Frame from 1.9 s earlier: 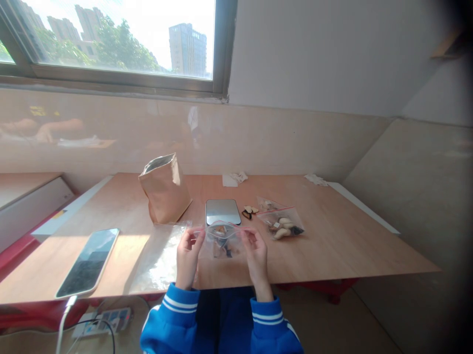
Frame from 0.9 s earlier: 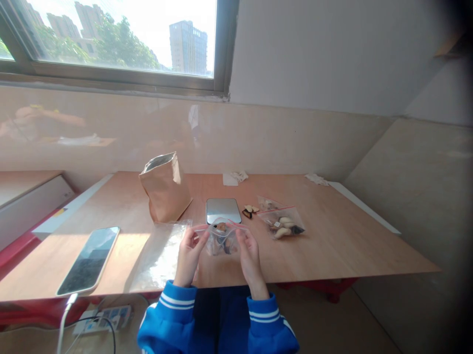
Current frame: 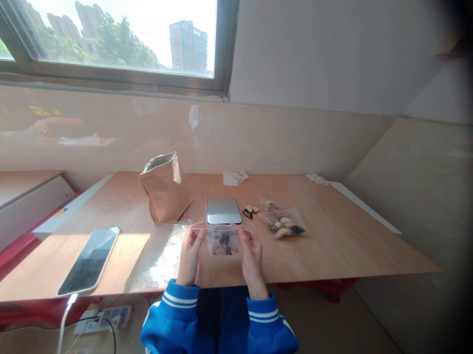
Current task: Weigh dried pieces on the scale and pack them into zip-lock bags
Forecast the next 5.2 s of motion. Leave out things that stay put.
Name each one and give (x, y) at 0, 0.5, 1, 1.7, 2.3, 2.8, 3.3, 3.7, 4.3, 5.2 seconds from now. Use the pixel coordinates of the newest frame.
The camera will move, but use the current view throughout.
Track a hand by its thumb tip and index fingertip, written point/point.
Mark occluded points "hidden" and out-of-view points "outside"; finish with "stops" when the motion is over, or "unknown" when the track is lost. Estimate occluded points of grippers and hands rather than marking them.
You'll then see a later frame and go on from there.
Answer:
clear zip-lock bag of dried pieces: (220, 242) (220, 242) (221, 244) (222, 246) (222, 248) (222, 249) (221, 249) stops
left hand: (204, 231)/(205, 225) (208, 233)/(209, 228) (208, 233)/(209, 232) (212, 234)/(212, 233) (211, 235)/(212, 232) (212, 235)/(212, 234) (212, 235)/(212, 235) (213, 236)/(214, 236) (215, 238)/(216, 235) (217, 239)/(219, 238)
right hand: (240, 230)/(236, 228) (234, 233)/(231, 228) (236, 233)/(233, 232) (236, 231)/(232, 231) (237, 232)/(230, 231) (235, 232)/(229, 233) (230, 235)/(230, 236) (232, 236)/(230, 236) (226, 239)/(225, 236) (226, 241)/(223, 235)

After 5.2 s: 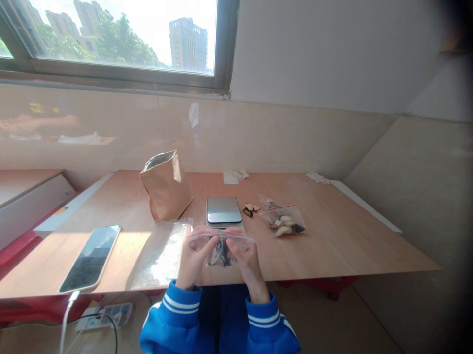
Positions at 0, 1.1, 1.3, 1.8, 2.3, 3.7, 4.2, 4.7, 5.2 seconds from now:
clear zip-lock bag of dried pieces: (221, 251) (222, 251) (222, 250) (223, 259) (235, 240) (218, 238) (217, 240) (216, 243) (216, 245)
left hand: (218, 237)/(219, 236) (220, 237)/(219, 237) (220, 238)/(222, 230) (219, 245)/(221, 247) (208, 231)/(217, 229) unknown
right hand: (227, 239)/(224, 234) (227, 236)/(224, 237) (227, 236)/(225, 234) (228, 237)/(224, 239) (251, 227)/(245, 221) (234, 232)/(233, 233) (235, 232)/(235, 234) (239, 237)/(236, 246) (232, 244)/(230, 253)

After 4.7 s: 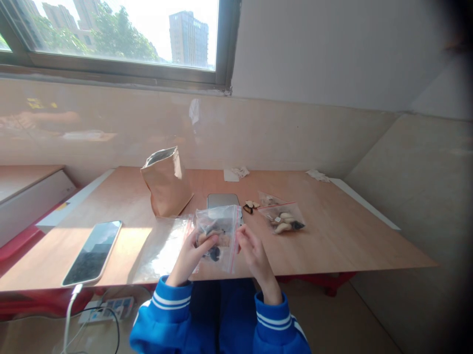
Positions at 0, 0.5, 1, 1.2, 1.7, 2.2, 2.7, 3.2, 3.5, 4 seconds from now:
right hand: (239, 233)/(236, 242) (232, 240)/(230, 249) (230, 239)/(227, 246) (228, 242)/(228, 246) (226, 244)/(222, 250) (225, 242)/(220, 243) (224, 245)/(220, 251) (223, 243)/(217, 245) (222, 244)/(216, 249) (224, 239)/(229, 249)

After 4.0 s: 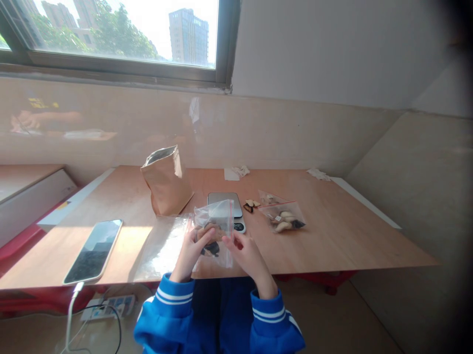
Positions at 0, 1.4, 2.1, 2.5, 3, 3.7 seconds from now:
clear zip-lock bag of dried pieces: (213, 235) (228, 220) (292, 235) (296, 221) stops
brown kraft paper pouch: (167, 183) (167, 183) (167, 183) (167, 183) (167, 184) (180, 193)
small bunch of dried slices: (251, 206) (251, 206) (251, 206) (251, 206) (248, 206) (228, 196)
left hand: (217, 230)/(219, 228) (222, 233)/(222, 220) (179, 224)/(182, 220) (164, 213)/(129, 198) (166, 213)/(164, 208) (166, 216)/(166, 211)
right hand: (225, 238)/(229, 248) (248, 222)/(242, 217) (306, 220)/(315, 218) (280, 217)/(283, 210) (247, 210)/(246, 199) (227, 201)/(225, 191)

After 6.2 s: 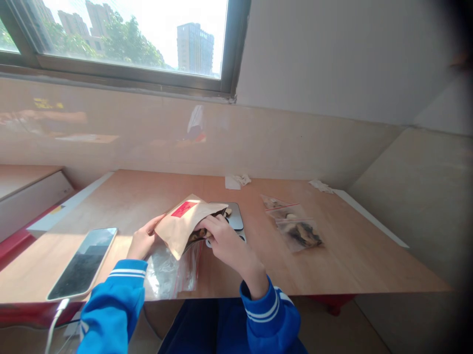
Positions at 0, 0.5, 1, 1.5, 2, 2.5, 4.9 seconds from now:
brown kraft paper pouch: (185, 223) (184, 218) (182, 206) (180, 203) (179, 203) (179, 202) (180, 229)
handful of dried slices: (209, 233) (217, 229) (233, 221) (234, 221) (230, 220) stops
right hand: (211, 233)/(191, 233) (221, 231)/(208, 226) (240, 223)/(233, 216) (238, 225)/(238, 214) (240, 221)/(237, 214) (242, 221)/(244, 221) (182, 243)/(171, 239)

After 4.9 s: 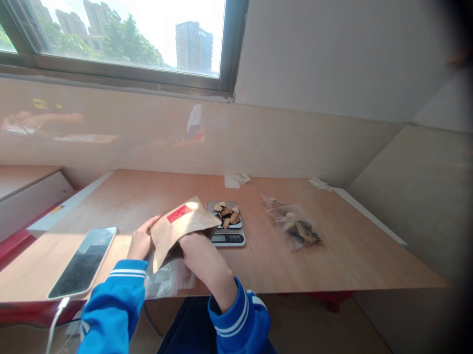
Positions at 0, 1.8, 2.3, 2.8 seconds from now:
brown kraft paper pouch: (180, 228) (176, 199) (173, 199) (160, 192)
left hand: (157, 229)/(160, 219) (164, 226)/(161, 227) (163, 225)/(160, 226) (153, 223)/(148, 220)
right hand: (182, 242)/(171, 238) (202, 259)/(193, 260) (204, 258)/(195, 260) (204, 256)/(196, 259)

